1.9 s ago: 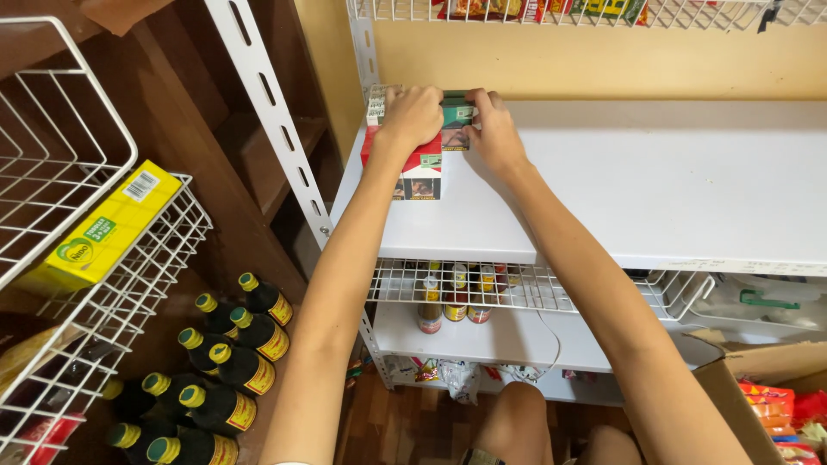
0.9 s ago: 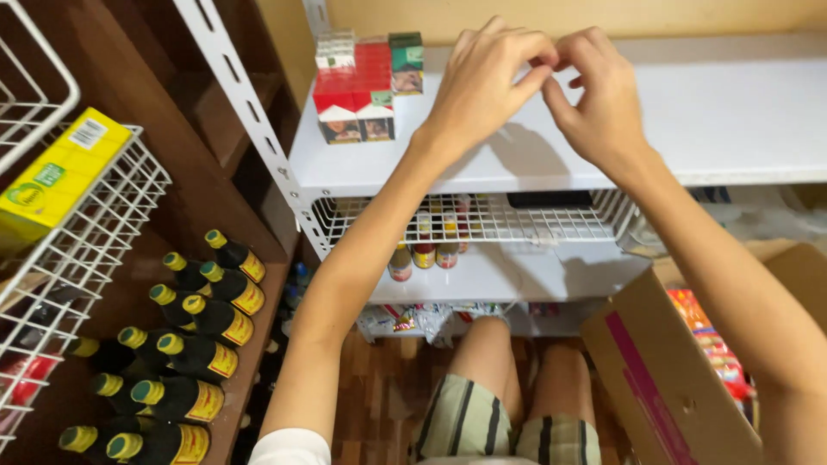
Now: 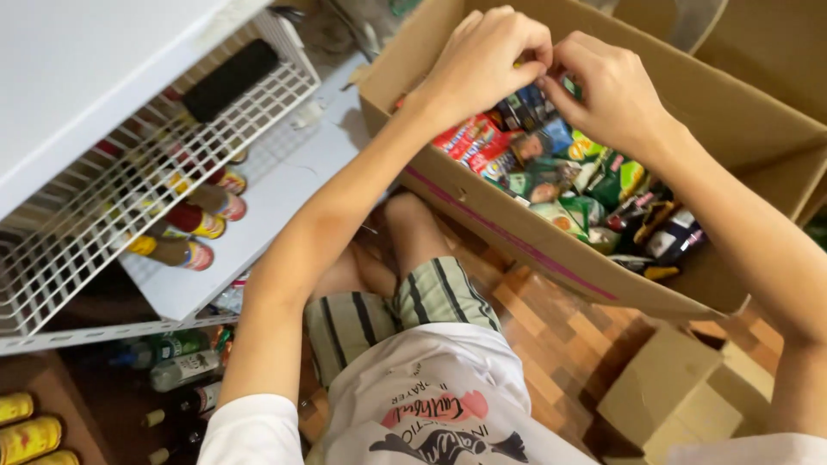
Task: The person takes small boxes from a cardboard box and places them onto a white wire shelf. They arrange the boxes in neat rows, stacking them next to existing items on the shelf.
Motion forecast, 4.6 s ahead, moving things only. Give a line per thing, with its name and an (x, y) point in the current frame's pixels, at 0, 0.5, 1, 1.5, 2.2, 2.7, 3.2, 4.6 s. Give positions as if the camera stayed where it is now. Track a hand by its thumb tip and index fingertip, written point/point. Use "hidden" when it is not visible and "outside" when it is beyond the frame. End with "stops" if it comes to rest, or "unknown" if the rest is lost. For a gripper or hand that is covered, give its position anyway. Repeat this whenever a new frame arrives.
green cigarette pack: (548, 177) (548, 177) (560, 181) (561, 183) (549, 187) (548, 126) (438, 155) outside
left hand: (540, 68)/(534, 63) (598, 118)/(597, 114) (514, 201)/(517, 184) (517, 195)/(514, 197) (526, 174)/(539, 159) (539, 122)/(536, 89) (418, 143)/(423, 106) outside
right hand: (547, 85)/(561, 77) (602, 132)/(607, 121) (542, 218)/(557, 208) (533, 224)/(554, 213) (571, 187)/(586, 190) (578, 140)/(558, 149) (456, 164)/(444, 106) outside

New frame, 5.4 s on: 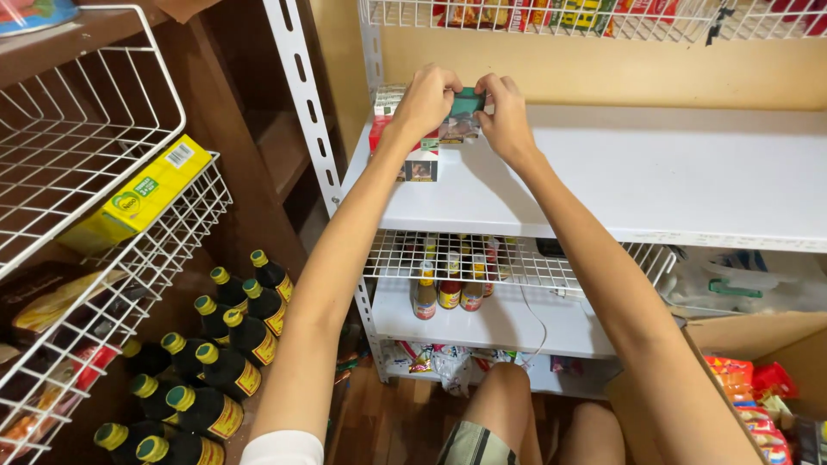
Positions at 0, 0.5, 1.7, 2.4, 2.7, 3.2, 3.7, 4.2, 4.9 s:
green cigarette pack: (463, 114) (460, 125) (455, 126) stops
left hand: (449, 92)/(457, 85) (437, 103)/(450, 103) (433, 106)/(445, 102) (436, 105)/(446, 102) (452, 101)/(459, 96) (620, 149)/(611, 142) outside outside outside
right hand: (479, 115)/(481, 91) (473, 126)/(474, 102) (465, 130)/(465, 101) (467, 127)/(467, 99) (475, 119)/(486, 85) (632, 159)/(640, 155) outside outside outside

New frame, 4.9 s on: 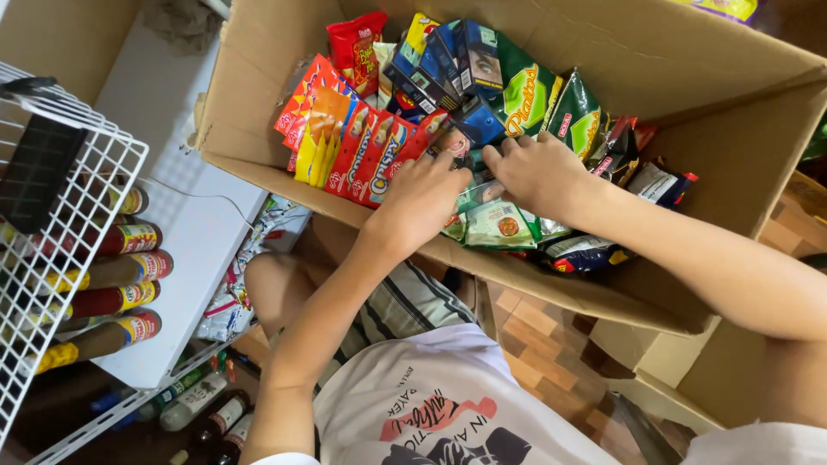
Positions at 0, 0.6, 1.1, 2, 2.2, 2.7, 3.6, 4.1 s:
green cigarette pack: (478, 192) (486, 166) (490, 142) (309, 300) (237, 362) outside hidden outside
left hand: (453, 201)/(454, 186) (460, 212)/(456, 218) (462, 195)/(465, 190) (217, 397)/(166, 404) outside outside unknown
right hand: (501, 199)/(499, 161) (501, 190)/(489, 181) (490, 162)/(485, 121) (324, 269)/(291, 222) (204, 304)/(195, 293) outside unknown

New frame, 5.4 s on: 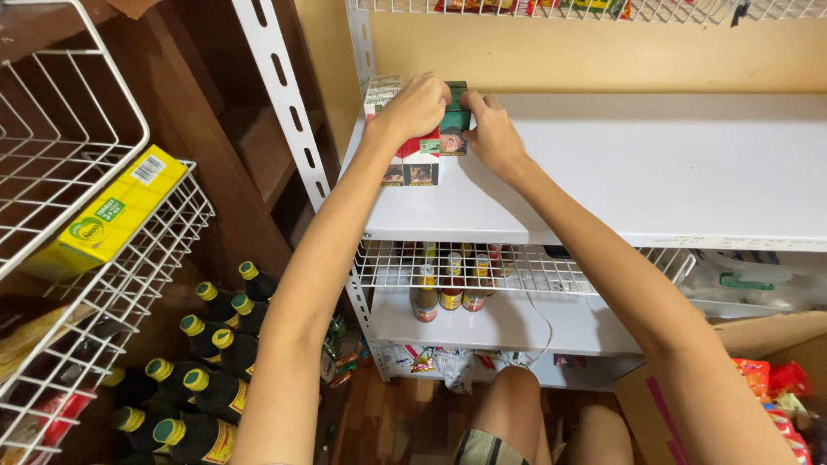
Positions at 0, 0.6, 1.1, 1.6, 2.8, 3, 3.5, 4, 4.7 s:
green cigarette pack: (454, 133) (429, 132) stops
left hand: (434, 101)/(443, 102) (540, 150)/(535, 137) (723, 289)/(717, 270) outside outside outside outside outside outside
right hand: (469, 133)/(464, 99) (537, 160)/(536, 149) (712, 298)/(722, 290) outside outside outside outside outside outside

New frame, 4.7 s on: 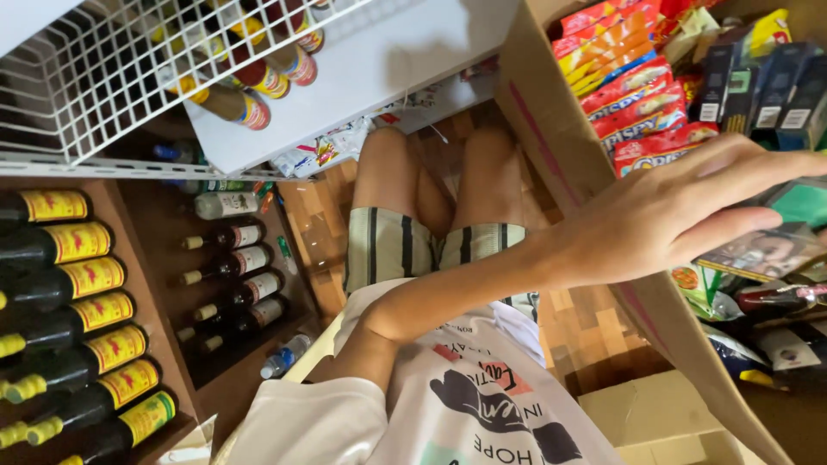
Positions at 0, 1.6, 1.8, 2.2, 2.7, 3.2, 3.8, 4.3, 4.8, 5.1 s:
green cigarette pack: (771, 235) outside hidden outside outside outside outside outside outside outside
left hand: (766, 229)/(801, 173) outside unknown

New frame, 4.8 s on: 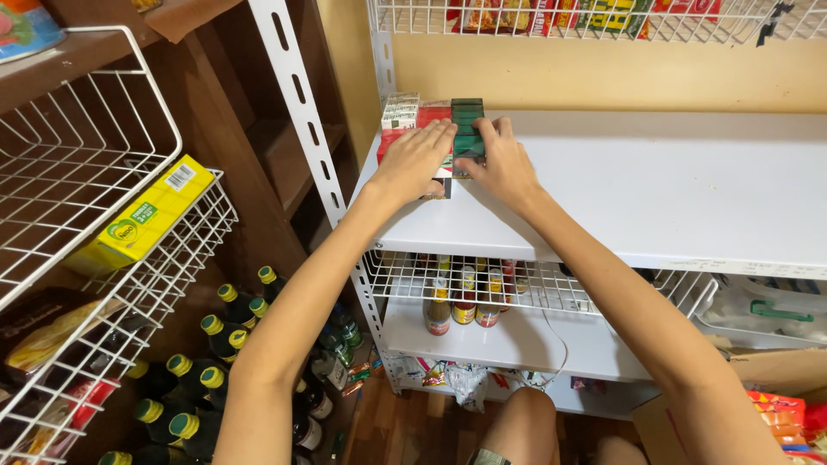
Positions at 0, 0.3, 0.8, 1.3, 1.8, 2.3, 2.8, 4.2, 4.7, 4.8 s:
left hand: (437, 193)/(451, 126) (441, 188)/(428, 106) (406, 189)/(360, 150) (401, 189)/(386, 161) (407, 189)/(382, 162) (406, 190)/(373, 159) (419, 194)/(389, 156) outside outside outside
right hand: (460, 164)/(477, 123) (462, 164)/(482, 119) (440, 187)/(454, 167) (439, 195)/(448, 171) (438, 198)/(446, 171) (437, 198)/(446, 171) (454, 190)/(460, 170) outside outside outside

